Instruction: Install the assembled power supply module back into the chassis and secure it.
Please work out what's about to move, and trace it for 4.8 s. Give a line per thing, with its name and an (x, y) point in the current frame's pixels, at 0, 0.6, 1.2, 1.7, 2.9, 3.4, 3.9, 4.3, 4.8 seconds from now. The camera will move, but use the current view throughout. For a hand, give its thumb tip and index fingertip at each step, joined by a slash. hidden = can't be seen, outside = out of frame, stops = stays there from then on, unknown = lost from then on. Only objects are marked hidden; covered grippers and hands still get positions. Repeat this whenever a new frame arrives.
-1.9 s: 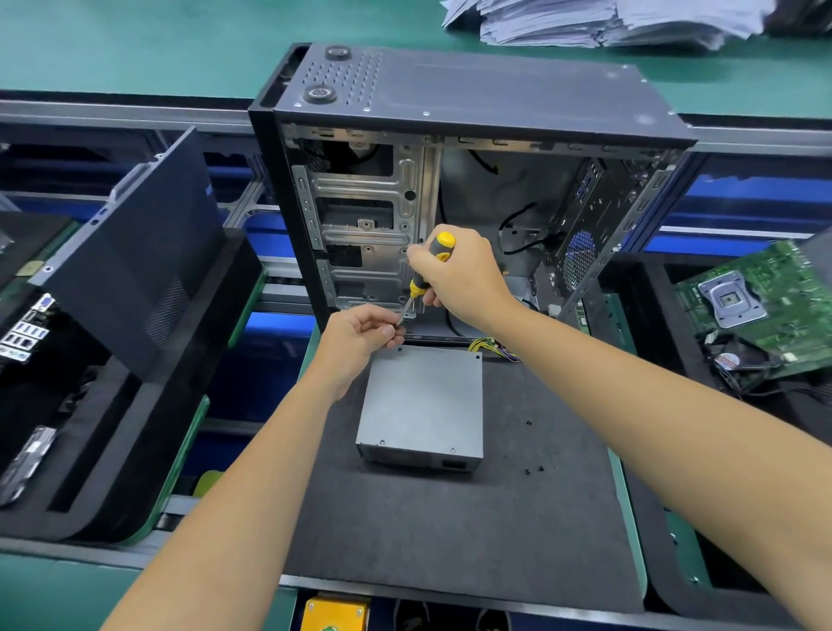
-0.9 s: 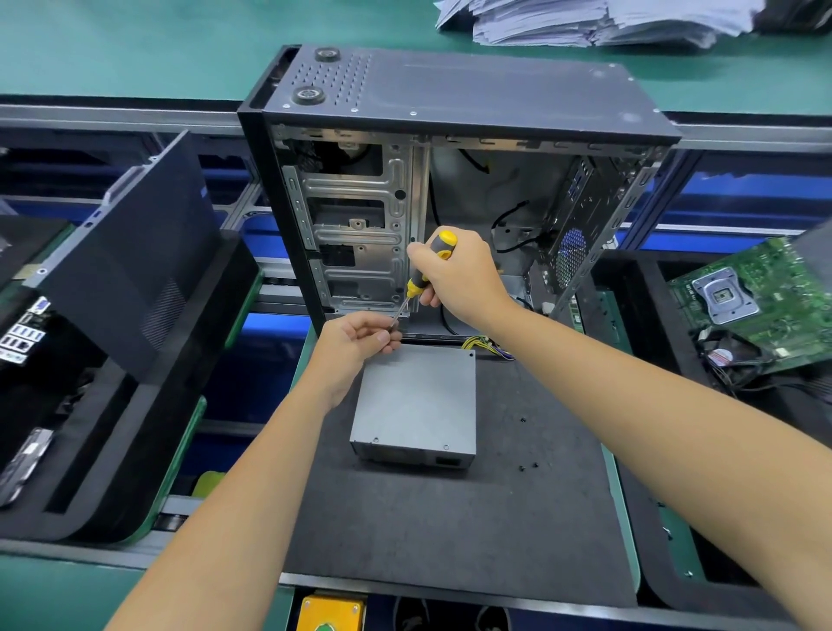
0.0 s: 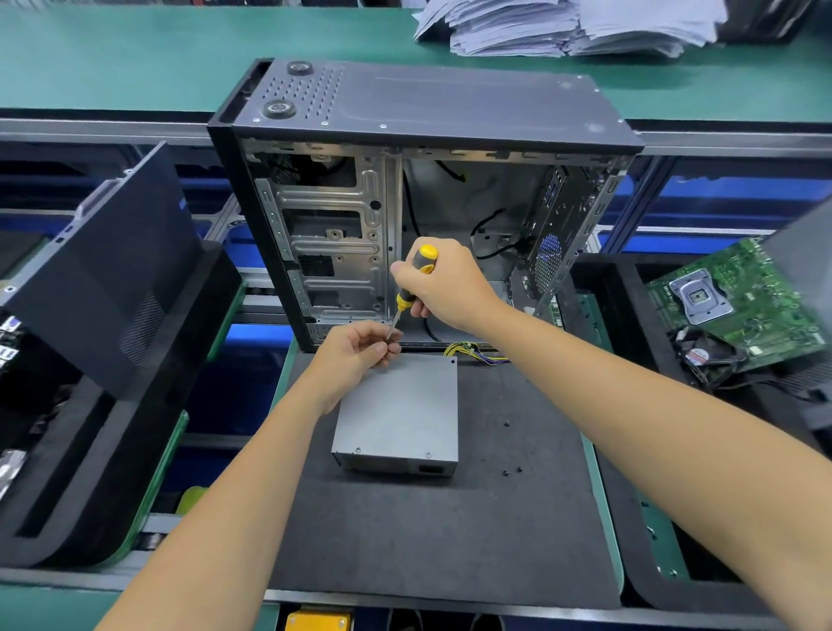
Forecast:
yellow and black screwdriver: (410, 289) (403, 290) (383, 309) (381, 309) (359, 314) (367, 320) (380, 324) (370, 328) (368, 319)
small black screw: (389, 340) (385, 339) (376, 354) stops
left hand: (381, 346)/(398, 333) (368, 350)/(372, 326) (365, 345)/(367, 362) stops
right hand: (398, 260)/(411, 280) (391, 263)/(404, 280) (366, 284)/(384, 296) (366, 283)/(380, 295) (346, 302)/(356, 296) (347, 293)/(362, 291) (367, 288)/(376, 289) (346, 292)/(369, 293) (368, 302)/(370, 299)

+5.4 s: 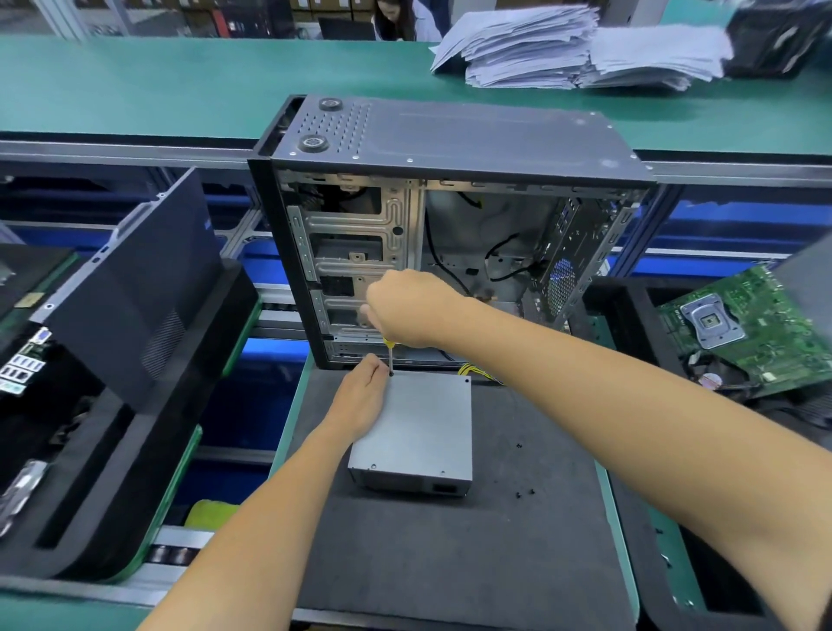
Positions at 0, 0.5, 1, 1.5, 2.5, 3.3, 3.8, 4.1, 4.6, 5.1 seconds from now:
yellow and black screwdriver: (390, 343) (392, 355) (388, 343) (389, 343) (522, 377) (563, 374) (475, 296) (464, 297) (467, 293) (479, 285)
small black screw: (519, 444) (519, 444) (519, 444) (519, 444) (519, 444) (482, 395) (456, 361) (457, 359) (452, 350) (449, 337)
left hand: (381, 361)/(384, 380) (381, 365)/(385, 381) (381, 363)/(385, 380) (380, 365)/(385, 380) (504, 399)/(499, 408) (533, 426)/(538, 428) (451, 364)/(454, 367) (455, 363)/(453, 364) (450, 351)/(451, 354) (444, 340)/(452, 345)
right hand: (368, 303)/(384, 309) (385, 326)/(389, 320) (387, 326)/(394, 322) (373, 315)/(396, 315) (505, 345)/(505, 351) (543, 352)/(548, 342) (460, 260)/(473, 264) (448, 262)/(462, 266) (456, 256)/(468, 260) (477, 248)/(490, 254)

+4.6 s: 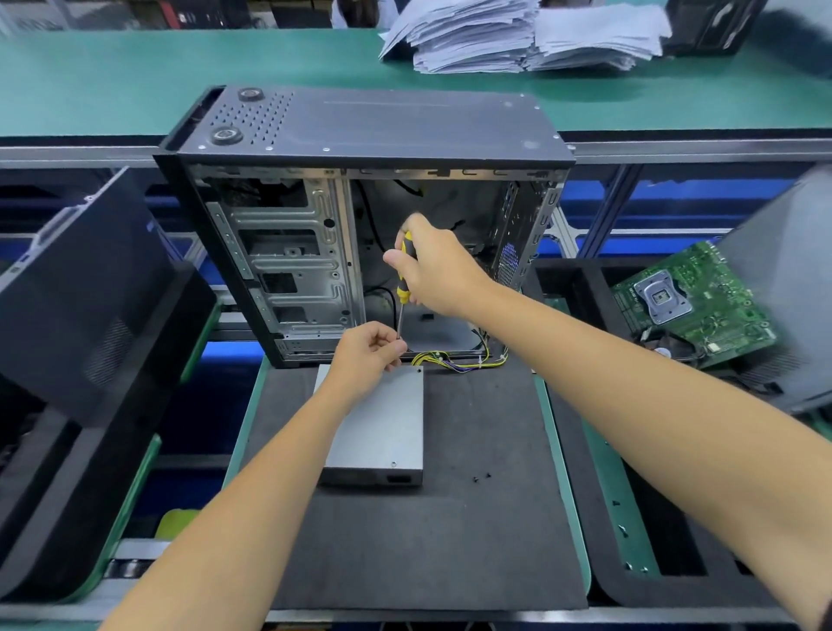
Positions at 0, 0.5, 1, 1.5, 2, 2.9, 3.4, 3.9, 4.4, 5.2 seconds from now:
yellow and black screwdriver: (404, 282) (417, 274) (422, 288) (414, 323) (412, 325) (418, 334) (422, 334) (422, 346) (412, 333) (427, 322)
small black screw: (399, 341) (396, 328) (412, 342) (419, 366) stops
left hand: (398, 342)/(398, 345) (392, 331)/(399, 336) (412, 345)/(411, 347) (424, 370)/(413, 370) (413, 369)/(417, 369) (431, 380)/(414, 369) (430, 379)/(413, 369) (420, 372)/(416, 369) stops
right hand: (389, 246)/(403, 250) (411, 237)/(425, 242) (410, 251)/(422, 254) (398, 306)/(408, 299) (405, 316)/(406, 315) (423, 321)/(411, 317) (412, 321)/(416, 315) (416, 324)/(421, 314) (396, 317)/(417, 313) (423, 299)/(428, 297)

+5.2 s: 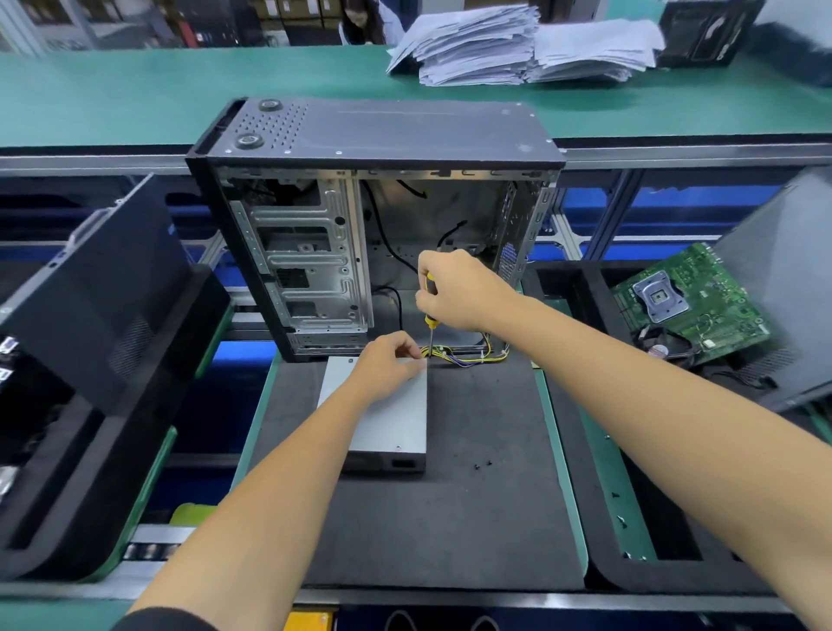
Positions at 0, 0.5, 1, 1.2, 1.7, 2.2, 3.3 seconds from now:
yellow and black screwdriver: (430, 312) (476, 368) (484, 383) (478, 371) (377, 309) (307, 348) (360, 343)
small black screw: (476, 467) hidden hidden hidden hidden (320, 406) (363, 400)
left hand: (422, 362)/(417, 359) (476, 448)/(476, 441) (473, 462)/(473, 456) (472, 455)/(476, 458) (391, 388)/(388, 394) (329, 412)/(324, 402) (364, 413)/(367, 402)
right hand: (426, 290)/(431, 289) (469, 343)/(472, 342) (475, 357)/(477, 360) (470, 353)/(470, 351) (360, 286)/(385, 291) (286, 324)/(307, 327) (347, 320)/(365, 325)

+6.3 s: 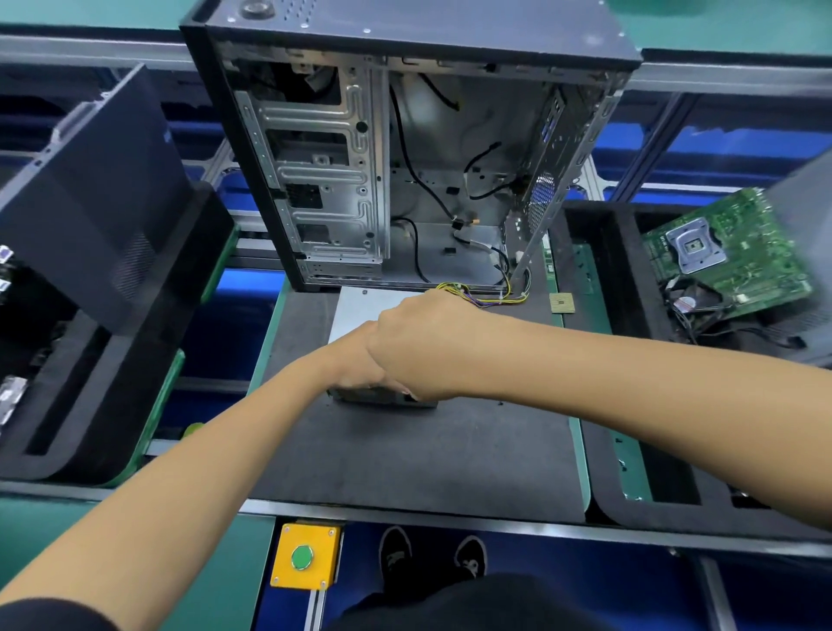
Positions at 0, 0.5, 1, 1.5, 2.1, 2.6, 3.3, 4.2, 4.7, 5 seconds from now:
yellow and black screwdriver: hidden hidden hidden (403, 348) (408, 339) (420, 327) (458, 331) (543, 367) (519, 279) (451, 228)

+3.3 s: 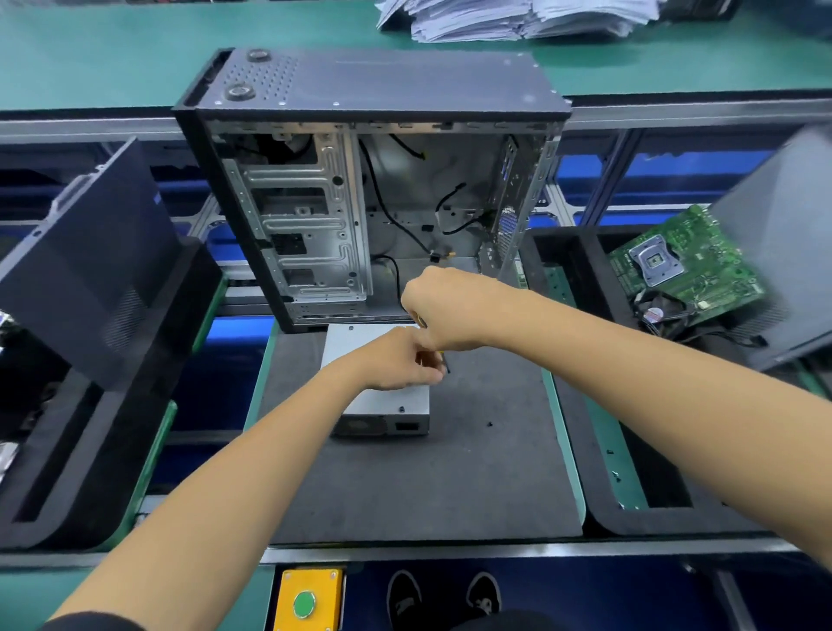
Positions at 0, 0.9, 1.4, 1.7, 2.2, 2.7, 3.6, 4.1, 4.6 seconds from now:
yellow and black screwdriver: (441, 355) (525, 384) (492, 302) (424, 262) (312, 297) (305, 324) (311, 316) (310, 323) (314, 335)
small black screw: (490, 424) hidden hidden hidden (336, 353) (322, 368) (320, 371) (322, 373) (327, 382)
left hand: (436, 374)/(440, 370) (494, 413)/(495, 410) (503, 347)/(503, 344) (433, 321)/(432, 327) (349, 358)/(347, 365) (331, 374)/(324, 383) (333, 376)/(324, 381) (330, 376)/(327, 383) (337, 385)/(331, 392)
right hand: (426, 321)/(434, 318) (516, 366)/(525, 356) (470, 298)/(499, 294) (402, 249)/(430, 254) (286, 282)/(318, 286) (288, 306)/(293, 297) (296, 297)/(305, 291) (295, 307)/(304, 299) (298, 319)/(308, 312)

